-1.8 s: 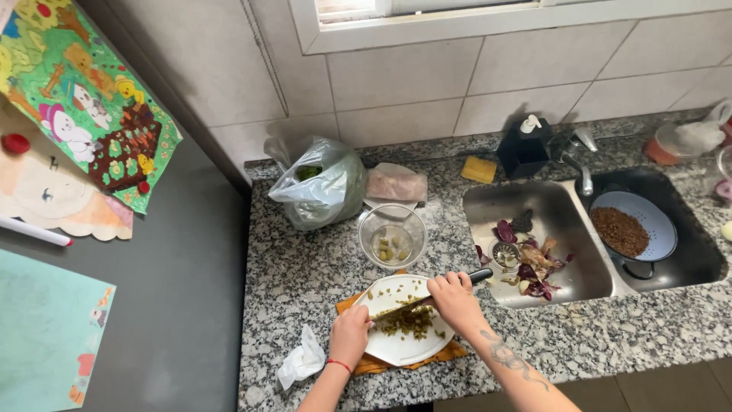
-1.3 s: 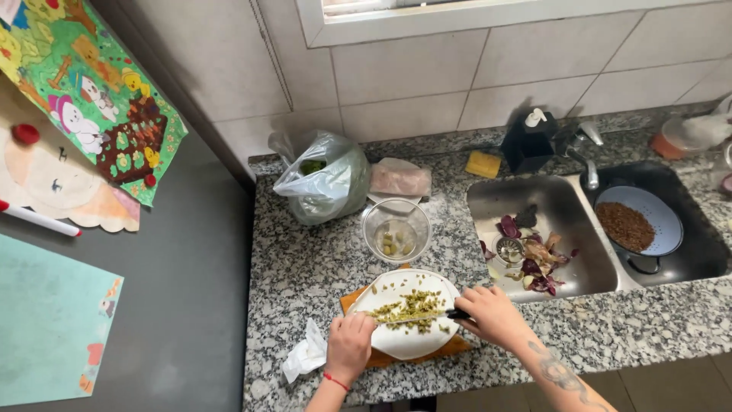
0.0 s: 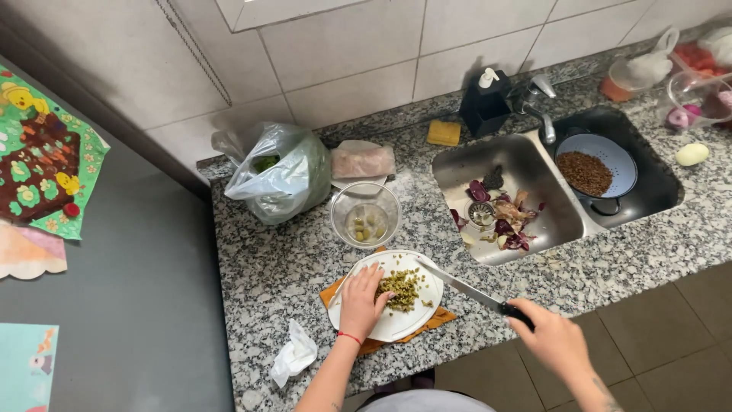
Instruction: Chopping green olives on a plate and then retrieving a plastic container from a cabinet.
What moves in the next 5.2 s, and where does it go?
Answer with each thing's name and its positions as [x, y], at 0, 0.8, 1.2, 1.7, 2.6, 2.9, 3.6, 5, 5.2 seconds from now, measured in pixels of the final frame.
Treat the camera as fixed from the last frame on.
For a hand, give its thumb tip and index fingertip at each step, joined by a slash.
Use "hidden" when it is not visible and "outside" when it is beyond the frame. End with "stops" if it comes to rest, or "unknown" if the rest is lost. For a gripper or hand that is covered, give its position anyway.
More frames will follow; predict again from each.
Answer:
large black-handled kitchen knife: [476, 295] [439, 319] [413, 299] [409, 287] [404, 273] [397, 272] [414, 292] [413, 280] [411, 273]
pile of chopped green olives: [400, 288] [391, 293] [384, 292] stops
left hand: [392, 291]/[384, 271] [376, 311]/[376, 279] [352, 313]/[351, 318] [350, 312]/[348, 316] [348, 306]/[345, 313] [351, 300]/[346, 306] [359, 309]/[356, 316] [358, 300]/[354, 307] [355, 297]/[351, 303]
right hand: [510, 319]/[509, 305] [468, 331]/[468, 321] [430, 304]/[420, 293] [426, 289]/[419, 283] [403, 276]/[409, 270] [403, 270]/[405, 267] [423, 286]/[425, 286] [417, 280]/[423, 281] [416, 277]/[421, 277]

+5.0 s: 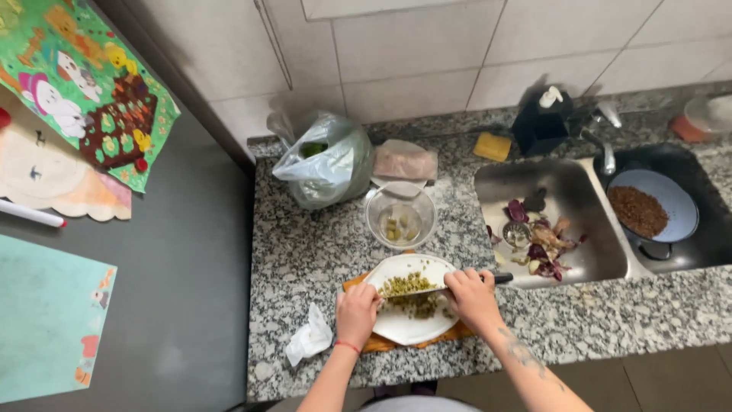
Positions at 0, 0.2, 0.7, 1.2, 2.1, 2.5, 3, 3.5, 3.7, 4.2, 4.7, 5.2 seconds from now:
large black-handled kitchen knife: [439, 288] [439, 281] [433, 275] [437, 294] [425, 288] [428, 280] [450, 282] [455, 290] [442, 298] [434, 290] [431, 282] [426, 283]
left hand: [380, 298]/[376, 304] [378, 294]/[374, 299] [375, 288]/[372, 292] [375, 302]/[373, 307] [364, 304]/[361, 307] [368, 302]/[364, 298] [379, 297]/[376, 298] [403, 311]/[400, 300] [385, 309]/[384, 306] [379, 304]/[375, 308] [375, 299]/[371, 304] [371, 298]/[369, 303]
right hand: [443, 290]/[449, 292] [442, 286]/[448, 287] [438, 279]/[442, 277] [441, 295]/[445, 290] [427, 288]/[430, 279] [434, 286]/[436, 284] [461, 285]/[466, 291] [461, 291]/[467, 297] [449, 298]/[452, 301] [457, 293]/[441, 293] [449, 283]/[438, 289] [444, 277]/[434, 284]

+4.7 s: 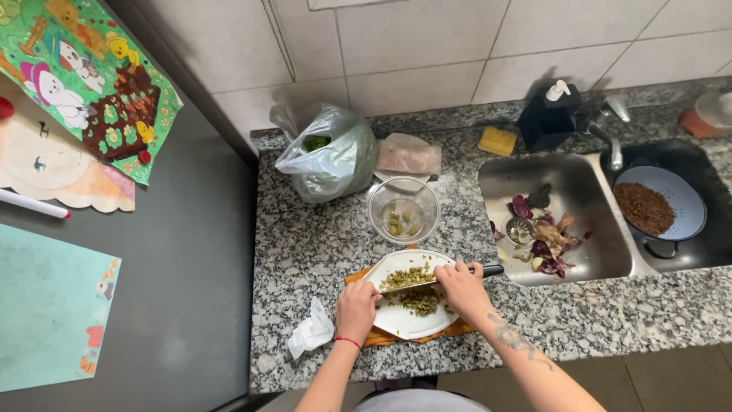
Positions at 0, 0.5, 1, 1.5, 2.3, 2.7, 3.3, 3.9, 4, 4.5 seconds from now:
large black-handled kitchen knife: [432, 282] [427, 282] [440, 290] [435, 281] [431, 282] [428, 265] [439, 292] [429, 275] [426, 273] [438, 281]
left hand: [375, 298]/[372, 302] [372, 296]/[369, 301] [384, 304]/[383, 313] [381, 300]/[379, 307] [380, 298]/[375, 303] [378, 284]/[374, 287] [390, 300]/[383, 307] [379, 295]/[374, 301] [378, 294]/[372, 300] [381, 298]/[374, 306]
right hand: [450, 283]/[439, 288] [445, 277]/[434, 283] [470, 293]/[448, 294] [451, 283]/[443, 286] [447, 278]/[438, 285] [443, 259]/[436, 258] [456, 289]/[446, 291] [457, 274]/[434, 274] [452, 271]/[432, 273] [454, 283]/[444, 285]

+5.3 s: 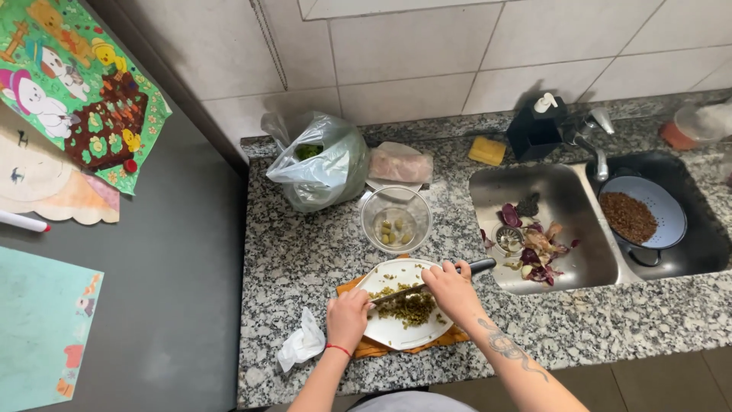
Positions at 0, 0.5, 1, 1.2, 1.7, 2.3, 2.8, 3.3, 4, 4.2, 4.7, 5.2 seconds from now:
large black-handled kitchen knife: [422, 287] [438, 307] [431, 302] [426, 297] [421, 292] [440, 301] [443, 312] [462, 308] [504, 324] [501, 325] [491, 334] [436, 310]
pile of chopped green olives: [407, 306] [407, 306] [407, 306] [407, 306] [407, 306] [407, 306] [407, 306] [407, 306] [421, 303] [422, 303] [420, 304] [400, 301]
left hand: [372, 303]/[368, 311] [382, 319]/[378, 330] [377, 315]/[374, 325] [375, 312]/[373, 322] [372, 310]/[368, 319] [394, 317]/[391, 296] [431, 306]/[439, 308] [425, 299]/[430, 304] [394, 295]/[402, 292] [403, 296]/[400, 295] [394, 301]/[398, 295] [409, 346]/[457, 326]
right hand: [435, 282]/[431, 287] [465, 308]/[444, 310] [455, 301]/[438, 304] [440, 295]/[431, 300] [430, 290]/[429, 294] [454, 307]/[456, 304] [455, 315]/[458, 316] [501, 315]/[485, 311] [535, 347]/[537, 341] [528, 353]/[526, 357] [518, 360]/[516, 362] [462, 340]/[458, 346]

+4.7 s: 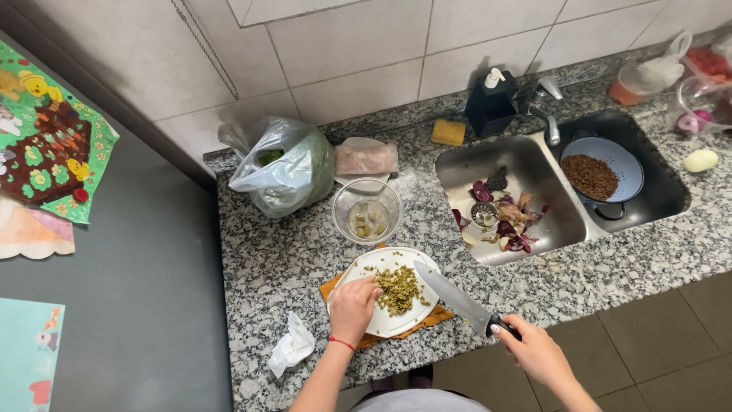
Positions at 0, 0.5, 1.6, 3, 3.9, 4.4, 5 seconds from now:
large black-handled kitchen knife: [470, 308] [415, 293] [463, 280] [473, 295] stops
pile of chopped green olives: [398, 290] [378, 289] [398, 290] [389, 287] stops
left hand: [375, 291]/[378, 285] [393, 332]/[433, 304] [383, 285]/[385, 279] [354, 282]/[361, 293] [349, 306]/[356, 278] [422, 312]/[426, 289] unknown
right hand: [496, 328]/[496, 331] [441, 317]/[439, 324] [489, 302]/[489, 287] [366, 334]/[348, 309] [397, 284]/[392, 285] [556, 335]/[549, 313] outside

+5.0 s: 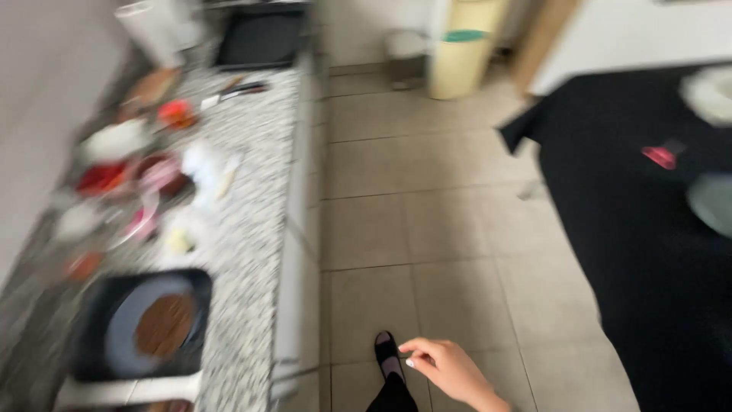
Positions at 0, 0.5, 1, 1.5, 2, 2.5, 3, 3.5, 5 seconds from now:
right hand: [411, 359]/[402, 355] [477, 264]/[470, 257] [495, 268]/[484, 268] [522, 355]/[511, 362] [529, 373]/[519, 380] [473, 393]/[466, 399] [372, 387]/[364, 389] [303, 342]/[258, 339] outside

